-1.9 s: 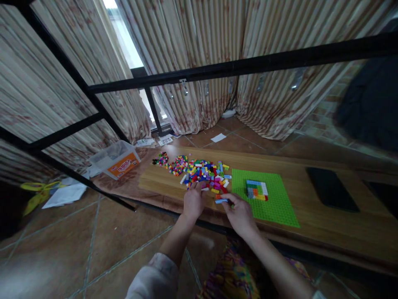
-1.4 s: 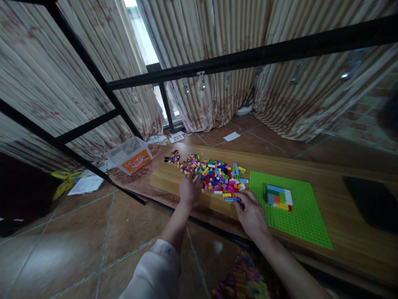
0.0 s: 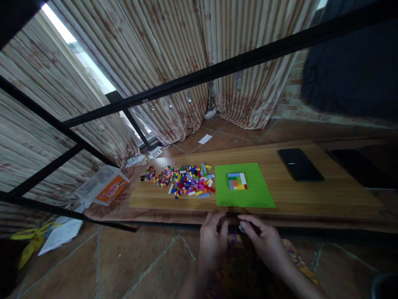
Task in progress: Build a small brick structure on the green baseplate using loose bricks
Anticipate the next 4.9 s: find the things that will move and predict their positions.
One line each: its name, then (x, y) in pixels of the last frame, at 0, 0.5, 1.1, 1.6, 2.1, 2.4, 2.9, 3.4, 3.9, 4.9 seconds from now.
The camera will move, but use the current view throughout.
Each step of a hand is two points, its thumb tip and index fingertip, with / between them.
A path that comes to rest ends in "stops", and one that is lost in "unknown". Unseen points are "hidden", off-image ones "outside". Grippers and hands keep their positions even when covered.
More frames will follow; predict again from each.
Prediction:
gray brick: (241, 228) (248, 197) (252, 199) (252, 196) (252, 196) (248, 189) (244, 186) stops
left hand: (224, 222)/(228, 214) (210, 204)/(215, 197) (218, 200)/(220, 192) (224, 191)/(227, 183) (224, 190)/(229, 182) (225, 189)/(230, 183) stops
right hand: (242, 223)/(237, 218) (249, 193)/(245, 192) (250, 199)/(246, 196) (252, 199)/(247, 191) (255, 198)/(253, 195) (253, 192)/(250, 189) (248, 189)/(247, 183) (249, 187)/(249, 183) (243, 179)/(250, 174) (244, 181)/(247, 176)

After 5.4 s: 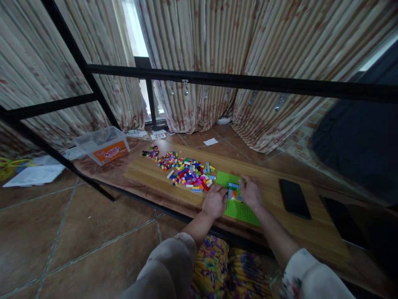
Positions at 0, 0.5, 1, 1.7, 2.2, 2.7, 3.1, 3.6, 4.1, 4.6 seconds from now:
left hand: (226, 195)/(230, 193) (227, 196)/(229, 196) (211, 200)/(216, 193) (189, 180)/(190, 182) (189, 178)/(191, 179) (236, 199)/(237, 200) stops
right hand: (241, 179)/(240, 176) (227, 178)/(229, 175) (229, 177)/(229, 175) (245, 201)/(245, 194) (245, 199)/(245, 195) stops

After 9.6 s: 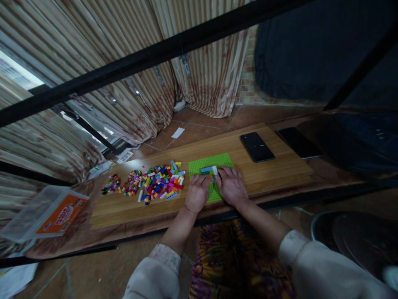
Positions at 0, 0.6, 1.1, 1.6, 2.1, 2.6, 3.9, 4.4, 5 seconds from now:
left hand: (209, 183)/(213, 184) (209, 182)/(211, 185) (209, 181)/(210, 186) (208, 183)/(212, 184) (208, 183)/(212, 184) (208, 184)/(213, 184) (207, 184)/(209, 181) (204, 190)/(207, 180) (180, 201)/(183, 193)

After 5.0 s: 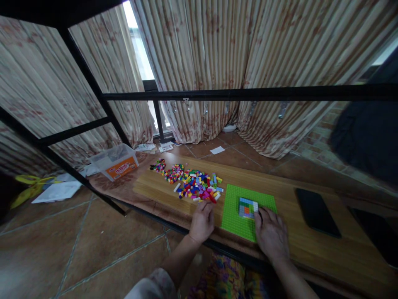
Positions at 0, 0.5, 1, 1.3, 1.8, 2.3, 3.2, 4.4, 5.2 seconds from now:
long light blue brick: (201, 203) (201, 203) (201, 203) (201, 203) (199, 205) (248, 203) (265, 212) (204, 204) hidden
left hand: (211, 212)/(218, 206) (190, 195)/(196, 196) (192, 195)/(197, 195) (192, 195)/(197, 195) (192, 196)/(197, 196) (191, 195)/(196, 194) (241, 214)/(240, 200) (199, 208)/(202, 200) (204, 207)/(205, 200)
right hand: (256, 216)/(258, 209) (256, 216)/(258, 210) (259, 216)/(260, 210) (232, 213)/(232, 206) (201, 206)/(200, 207) (252, 208)/(249, 205) (271, 214)/(267, 215) (208, 204)/(208, 202) (210, 200)/(209, 200)

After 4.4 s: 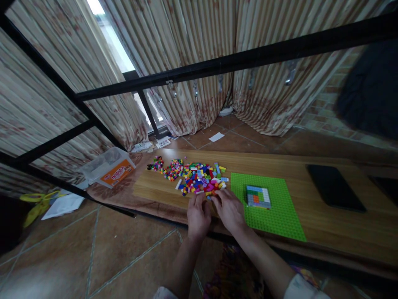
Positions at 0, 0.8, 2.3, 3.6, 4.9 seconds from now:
left hand: (205, 203)/(206, 194) (209, 201)/(210, 193) (239, 191)/(244, 183) (243, 192)/(249, 184) (213, 211)/(219, 204)
right hand: (214, 197)/(213, 195) (215, 192)/(214, 193) (253, 187)/(250, 187) (253, 185)/(248, 186) (257, 219)/(249, 212)

